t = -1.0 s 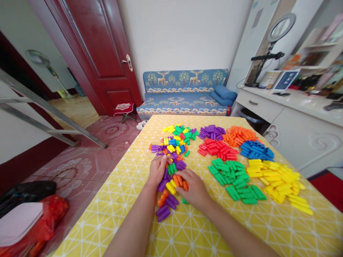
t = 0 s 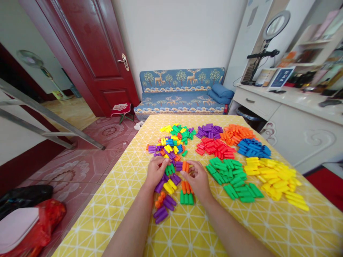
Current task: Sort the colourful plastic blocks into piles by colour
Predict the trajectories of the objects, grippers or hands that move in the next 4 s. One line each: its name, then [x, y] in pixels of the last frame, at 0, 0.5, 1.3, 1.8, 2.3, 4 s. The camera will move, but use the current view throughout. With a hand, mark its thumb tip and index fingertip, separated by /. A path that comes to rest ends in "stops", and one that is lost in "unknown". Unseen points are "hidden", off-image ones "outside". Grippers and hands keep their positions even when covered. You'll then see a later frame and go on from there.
orange double block: [185, 167] [186, 166] [236, 134] hidden hidden hidden
right hand: [183, 171]/[187, 163] [185, 171]/[186, 162] [234, 135]/[237, 135] [196, 157]/[190, 155] [180, 173]/[175, 166] unknown

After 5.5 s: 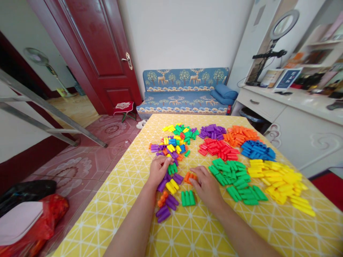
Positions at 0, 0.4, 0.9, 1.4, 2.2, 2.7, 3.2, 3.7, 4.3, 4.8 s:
orange triple block: [190, 178] [191, 179] [241, 135] [243, 134] hidden hidden hidden hidden hidden hidden
green triple block: [188, 198] [188, 198] [188, 198] [188, 198] [186, 199] [208, 183] [212, 176] stops
green double block: [173, 169] [173, 169] [173, 169] [173, 169] [173, 169] [173, 169] [173, 169] [172, 169] [191, 183] [191, 185]
purple block: hidden hidden hidden hidden hidden hidden hidden hidden [193, 172] [181, 168]
orange triple block: hidden hidden hidden hidden hidden hidden hidden hidden [188, 175] [194, 173]
left hand: [171, 158]/[174, 164] [171, 158]/[174, 164] [171, 158]/[174, 164] [171, 158]/[173, 164] [171, 158]/[174, 164] [171, 158]/[174, 164] [171, 158]/[173, 164] [174, 174]/[177, 165] [189, 178]/[192, 176] [182, 168]/[182, 164]
right hand: [192, 178]/[189, 172] [192, 183]/[188, 175] [239, 137]/[242, 134] [241, 134]/[241, 133] [186, 212]/[179, 195] [209, 178]/[207, 177] [212, 180]/[206, 178] [193, 186]/[188, 188] [192, 184]/[192, 171] [193, 185]/[193, 175]

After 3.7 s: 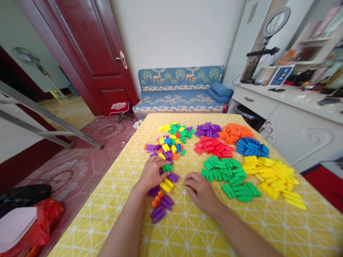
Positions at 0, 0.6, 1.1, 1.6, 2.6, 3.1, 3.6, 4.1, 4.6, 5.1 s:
green double block: [167, 168] [186, 182] [185, 184] [217, 170] hidden hidden hidden hidden hidden hidden
purple block: [173, 178] [173, 178] [173, 178] [173, 178] [180, 184] [185, 175] [190, 179] [199, 171] [213, 131] [213, 126]
purple block: hidden [187, 171] [175, 168] [169, 169] hidden hidden hidden hidden hidden hidden
orange triple block: hidden [175, 175] [182, 168] stops
left hand: [169, 174]/[172, 164] [183, 177]/[186, 175] [177, 168]/[177, 163] [170, 162]/[171, 162] [181, 193]/[184, 181] [184, 181]/[188, 172] [190, 185]/[190, 170] [165, 158]/[165, 151] [175, 164]/[174, 159] [174, 165]/[174, 161]
right hand: [187, 185]/[183, 188] [187, 183]/[186, 170] [187, 184]/[187, 174] [212, 170]/[210, 168] [200, 176]/[196, 177] [193, 181]/[191, 172] [196, 181]/[190, 175] [198, 174]/[199, 170] [214, 135]/[217, 134] [214, 126]/[215, 125]

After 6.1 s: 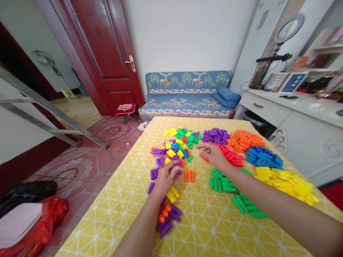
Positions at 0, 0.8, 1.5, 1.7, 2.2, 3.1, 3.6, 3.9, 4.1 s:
orange double block: hidden hidden hidden hidden hidden hidden [174, 157] [185, 168] [186, 172]
left hand: [179, 167]/[180, 163] [179, 167]/[181, 162] [179, 167]/[182, 163] [179, 167]/[182, 163] [176, 168]/[181, 166] [163, 155]/[161, 147] [171, 156]/[170, 154] [183, 167]/[181, 162] [186, 171]/[185, 166]
right hand: [200, 152]/[197, 148] [206, 143]/[207, 141] [217, 140]/[216, 140] [217, 139]/[215, 138] [191, 174]/[189, 172] [192, 174]/[189, 173] [190, 173]/[188, 171] [190, 171]/[189, 165] [189, 173]/[189, 169]

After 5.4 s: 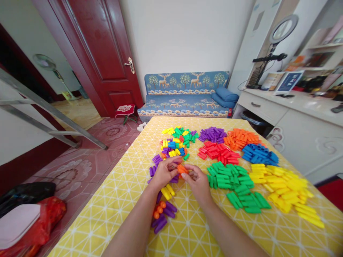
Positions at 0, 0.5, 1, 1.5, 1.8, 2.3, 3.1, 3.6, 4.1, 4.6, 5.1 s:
orange double block: [182, 169] [198, 156] [247, 133] hidden hidden hidden hidden hidden hidden hidden hidden
yellow block: hidden hidden hidden hidden [169, 164] [173, 162] [178, 167] [213, 156] [284, 176] hidden hidden
left hand: [181, 172]/[181, 158] [181, 170]/[181, 161] [180, 168]/[181, 162] [178, 166]/[181, 162] [173, 162]/[177, 153] [174, 163]/[178, 158] [182, 169]/[183, 157] [180, 166]/[183, 163] [180, 166]/[184, 164] [176, 161]/[179, 160] [178, 169]/[183, 159]
right hand: [182, 173]/[183, 167] [201, 158]/[202, 153] [245, 132]/[246, 133] [218, 140]/[215, 138] [184, 171]/[182, 164] [182, 172]/[181, 163] [180, 173]/[179, 165] [215, 163]/[216, 155] [277, 174]/[274, 168] [202, 176]/[193, 168] [185, 177]/[180, 169]

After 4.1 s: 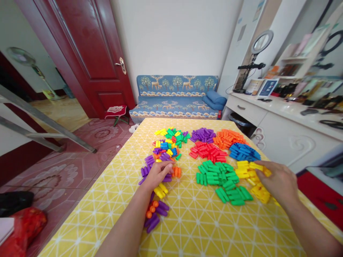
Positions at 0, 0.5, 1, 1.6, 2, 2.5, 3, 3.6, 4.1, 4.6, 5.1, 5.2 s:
orange double block: hidden hidden hidden [171, 162] [173, 165] [171, 165] [174, 170] [184, 158] [232, 133] [226, 135] hidden hidden
left hand: [172, 165]/[176, 163] [168, 161]/[172, 160] [170, 168]/[176, 159] [162, 163]/[166, 161] [164, 168]/[176, 162] [167, 167]/[173, 159] [168, 169]/[175, 166] [170, 166]/[172, 164] stops
right hand: [258, 169]/[256, 164] [193, 174]/[184, 167] [177, 176]/[173, 168] [178, 178]/[174, 170] [178, 178]/[173, 171] [175, 178]/[170, 169] [175, 171]/[173, 165] [188, 163]/[187, 159] [233, 134]/[231, 134] [226, 136]/[223, 136] [182, 181]/[178, 171] [181, 181]/[177, 171]

